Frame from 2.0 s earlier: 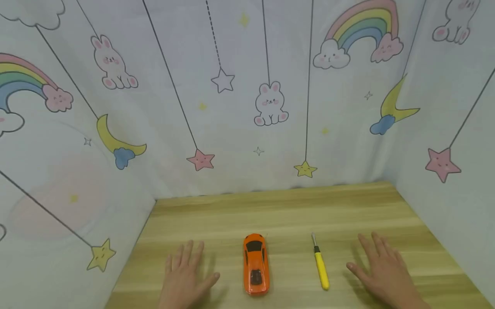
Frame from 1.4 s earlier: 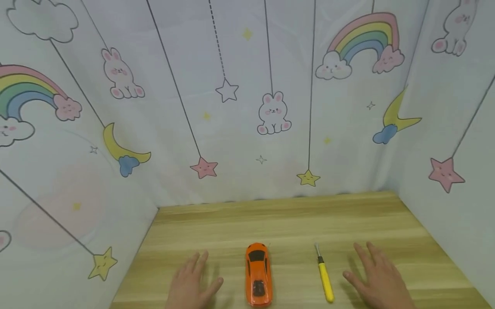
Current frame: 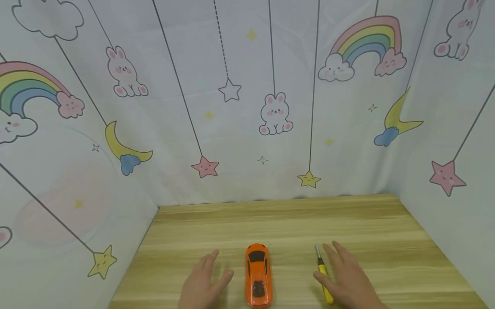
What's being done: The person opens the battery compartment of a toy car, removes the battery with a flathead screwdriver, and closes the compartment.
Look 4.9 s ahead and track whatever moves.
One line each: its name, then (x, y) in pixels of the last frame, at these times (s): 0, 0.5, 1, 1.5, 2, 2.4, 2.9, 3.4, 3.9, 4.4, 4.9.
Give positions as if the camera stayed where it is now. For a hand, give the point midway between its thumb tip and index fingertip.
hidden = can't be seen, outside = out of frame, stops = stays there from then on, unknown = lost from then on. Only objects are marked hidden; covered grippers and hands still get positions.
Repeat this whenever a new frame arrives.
left hand: (223, 257) (231, 260) (240, 261) (242, 263) (245, 263) (247, 264) (251, 263) (252, 266) stops
right hand: (313, 256) (301, 259) (289, 262) (281, 267) (273, 271) (269, 273) (261, 276) stops

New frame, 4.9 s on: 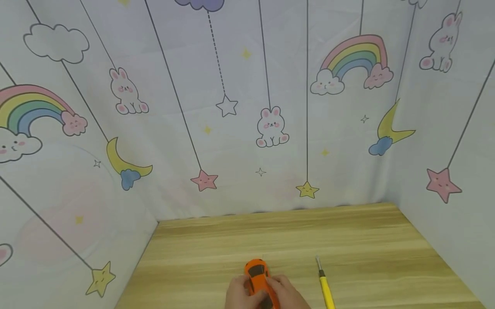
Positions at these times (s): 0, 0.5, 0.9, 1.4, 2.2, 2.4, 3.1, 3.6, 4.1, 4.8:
orange toy car: (261, 285) (262, 285) (265, 285) (268, 289) (270, 289) (271, 289) (271, 287) (271, 287) (269, 287) (269, 281)
right hand: (258, 291) (261, 289) (262, 286) (265, 286) (269, 285) (270, 284) (275, 282) (274, 285) (272, 286) (274, 278)

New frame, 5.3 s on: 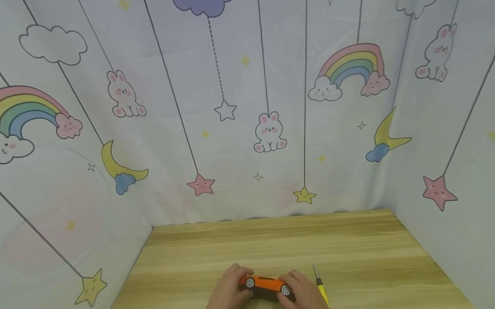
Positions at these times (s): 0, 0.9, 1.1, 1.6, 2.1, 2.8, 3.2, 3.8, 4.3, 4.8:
left hand: (249, 281) (252, 275) (253, 273) (254, 273) (257, 272) (251, 270) (251, 271) (259, 275) stops

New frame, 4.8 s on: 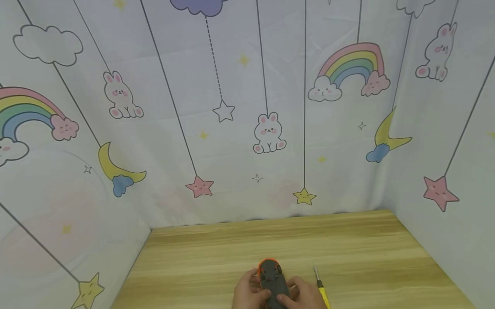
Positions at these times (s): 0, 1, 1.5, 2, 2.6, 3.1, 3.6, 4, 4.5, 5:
black battery cover: (276, 289) (276, 290) (276, 290) (273, 290) (272, 290) (272, 289) (273, 288) (279, 282) (297, 288) (302, 300)
right hand: (278, 289) (274, 282) (272, 284) (270, 283) (271, 283) (270, 281) (273, 277) (282, 270) (296, 277) (297, 292)

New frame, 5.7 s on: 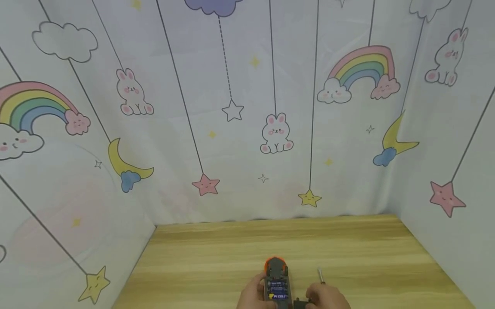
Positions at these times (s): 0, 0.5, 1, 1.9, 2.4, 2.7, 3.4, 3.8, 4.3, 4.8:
yellow-handled flathead screwdriver: (321, 276) (321, 276) (321, 276) (326, 289) (327, 290) (326, 286) (322, 275) (314, 277) (307, 276) (311, 277)

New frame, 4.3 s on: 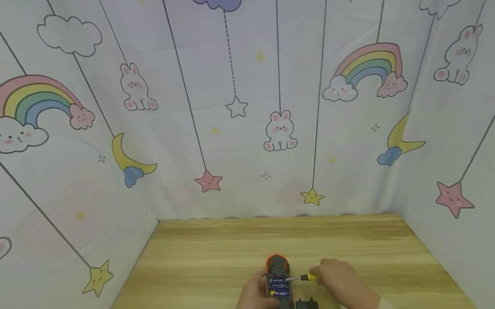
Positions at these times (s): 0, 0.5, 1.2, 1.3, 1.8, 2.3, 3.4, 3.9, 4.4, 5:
yellow-handled flathead screwdriver: (311, 277) (309, 276) (294, 276) (295, 276) (299, 275) (303, 273) (311, 277) (308, 282) (302, 280) hidden
right hand: (309, 278) (312, 276) (298, 270) (296, 270) (295, 271) (307, 271) (314, 278) (313, 281) (310, 278) (296, 279)

